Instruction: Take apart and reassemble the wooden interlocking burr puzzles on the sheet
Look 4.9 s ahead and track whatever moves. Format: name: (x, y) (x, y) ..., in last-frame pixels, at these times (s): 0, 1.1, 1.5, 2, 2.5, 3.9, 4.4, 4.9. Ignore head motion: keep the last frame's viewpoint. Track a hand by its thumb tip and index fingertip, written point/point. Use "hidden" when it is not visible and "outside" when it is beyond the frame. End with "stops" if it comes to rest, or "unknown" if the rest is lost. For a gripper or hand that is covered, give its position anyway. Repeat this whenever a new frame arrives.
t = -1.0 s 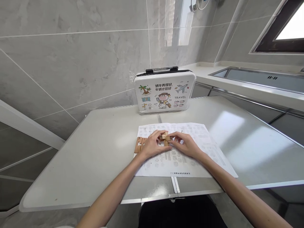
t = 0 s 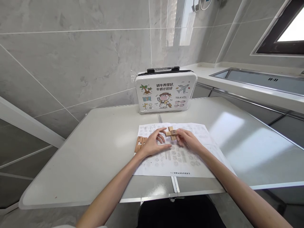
small assembled wooden burr puzzle: (171, 133) (197, 123) (199, 122) stops
flat notched wooden piece: (138, 144) (138, 144) (138, 144) (141, 143) (148, 144) (157, 129) (160, 130) (160, 130)
flat slotted wooden piece: (143, 141) (143, 141) (144, 142) (145, 143) (149, 143) (168, 129) (166, 124) (165, 124)
flat wooden piece with C-shaped notch: hidden hidden (149, 154) (150, 147) (153, 145) (162, 147) stops
left hand: (171, 147)/(167, 128) (170, 145)/(170, 133) (164, 136)/(166, 130) (148, 151)/(146, 133) (155, 157)/(154, 134) (153, 134)/(151, 139) (157, 131)/(159, 137) (156, 131)/(157, 137)
right hand: (176, 130)/(178, 138) (202, 123)/(205, 125) (190, 123)/(191, 127) (175, 134)/(177, 138) (175, 135)/(177, 139) (166, 134)/(168, 125) (170, 124)/(162, 122) (167, 130)/(163, 121)

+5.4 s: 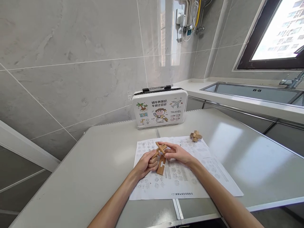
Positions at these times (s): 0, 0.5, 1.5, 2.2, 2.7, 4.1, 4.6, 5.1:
flat notched wooden piece: (158, 152) (159, 150) (156, 145) (148, 139) (154, 141) (160, 147) (162, 148) (161, 150)
flat slotted wooden piece: (161, 148) (162, 147) (155, 147) (150, 144) (153, 147) (158, 152) (158, 150) (160, 155)
flat wooden piece with C-shaped notch: (161, 165) (161, 165) (161, 165) (162, 155) (161, 147) (164, 150) (163, 151) (161, 157)
left hand: (157, 151)/(156, 158) (157, 150)/(157, 157) (155, 148)/(157, 153) (152, 147)/(155, 147) (158, 151)/(161, 150) (164, 157)/(164, 167) (164, 157)/(163, 165) (154, 149)/(154, 162)
right hand: (165, 157)/(158, 143) (164, 155)/(160, 142) (162, 155)/(159, 143) (162, 164)/(160, 146) (167, 149)/(165, 138) (163, 157)/(161, 142) (164, 148)/(162, 142) (164, 148)/(167, 154)

